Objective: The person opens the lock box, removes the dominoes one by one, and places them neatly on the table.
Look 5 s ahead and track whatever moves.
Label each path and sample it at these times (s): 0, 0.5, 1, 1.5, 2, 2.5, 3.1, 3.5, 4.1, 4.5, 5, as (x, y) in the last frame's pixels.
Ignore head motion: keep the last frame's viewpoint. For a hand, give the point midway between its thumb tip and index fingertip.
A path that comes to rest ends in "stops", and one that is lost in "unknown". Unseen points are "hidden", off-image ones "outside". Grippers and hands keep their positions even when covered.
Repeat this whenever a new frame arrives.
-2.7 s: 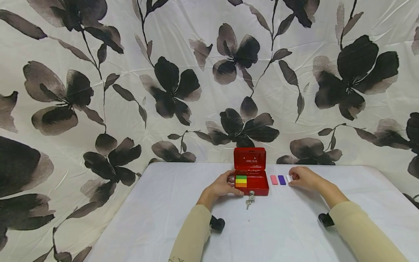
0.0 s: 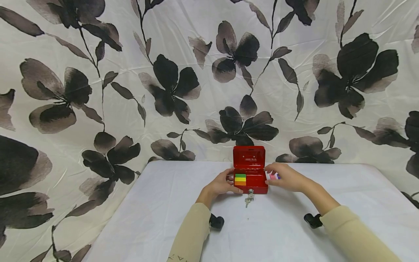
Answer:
right hand: (258, 176) (249, 177) (246, 176) (242, 178) (238, 179) (238, 180) (238, 179) (237, 178) (235, 180) (237, 181) (239, 181)

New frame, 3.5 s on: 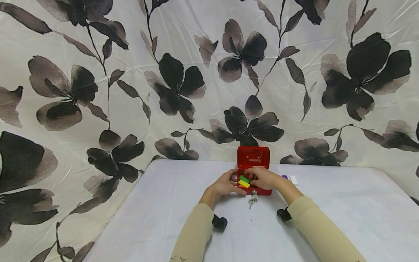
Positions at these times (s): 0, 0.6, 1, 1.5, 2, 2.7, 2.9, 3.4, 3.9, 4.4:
green domino: (245, 179) (245, 179) (248, 180) (251, 181) (252, 181) (255, 179) (256, 177) (267, 174) (279, 174) (291, 175)
right hand: (240, 178) (238, 181) (241, 182) (242, 182) (244, 182) (247, 180) (248, 177) (257, 174) (269, 175) (281, 176)

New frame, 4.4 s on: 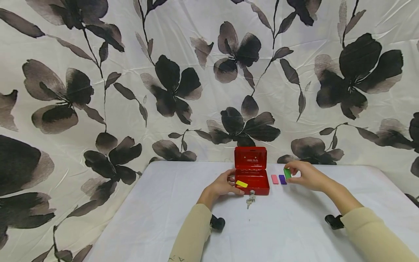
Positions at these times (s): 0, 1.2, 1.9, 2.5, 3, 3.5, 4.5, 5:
green domino: (287, 174) (300, 178) stops
right hand: (278, 175) (290, 179) (288, 180) (288, 179) (290, 178) (292, 177) (277, 177) (265, 178)

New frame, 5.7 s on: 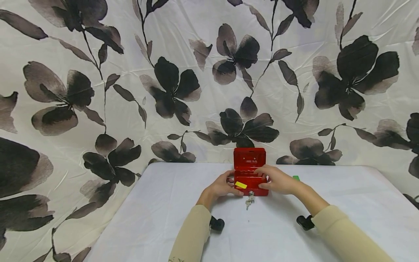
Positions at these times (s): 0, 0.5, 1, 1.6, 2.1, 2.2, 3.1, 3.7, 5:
yellow domino: (241, 185) (241, 185) (241, 185) (240, 183) (239, 182) (239, 182) (239, 182) (239, 182) (248, 179)
right hand: (250, 179) (244, 179) (240, 181) (236, 180) (234, 181) (234, 181) (233, 180) (233, 181) (241, 180)

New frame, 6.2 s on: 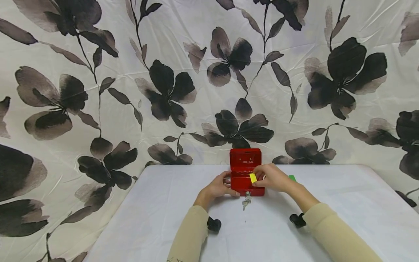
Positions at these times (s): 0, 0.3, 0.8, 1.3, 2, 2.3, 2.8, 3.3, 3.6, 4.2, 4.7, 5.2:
yellow domino: (253, 178) (257, 178) (266, 177) (280, 176) (297, 176) (301, 177) stops
right hand: (246, 180) (250, 179) (260, 178) (273, 177) (289, 178) (293, 179) (293, 180) (292, 181) (293, 181) (294, 180) (289, 179) (273, 179)

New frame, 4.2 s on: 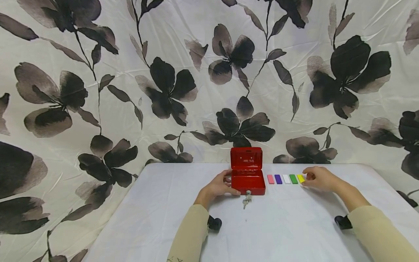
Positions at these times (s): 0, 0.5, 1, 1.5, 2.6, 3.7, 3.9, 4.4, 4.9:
right hand: (295, 179) (290, 178) (274, 178) (259, 177) (238, 181) stops

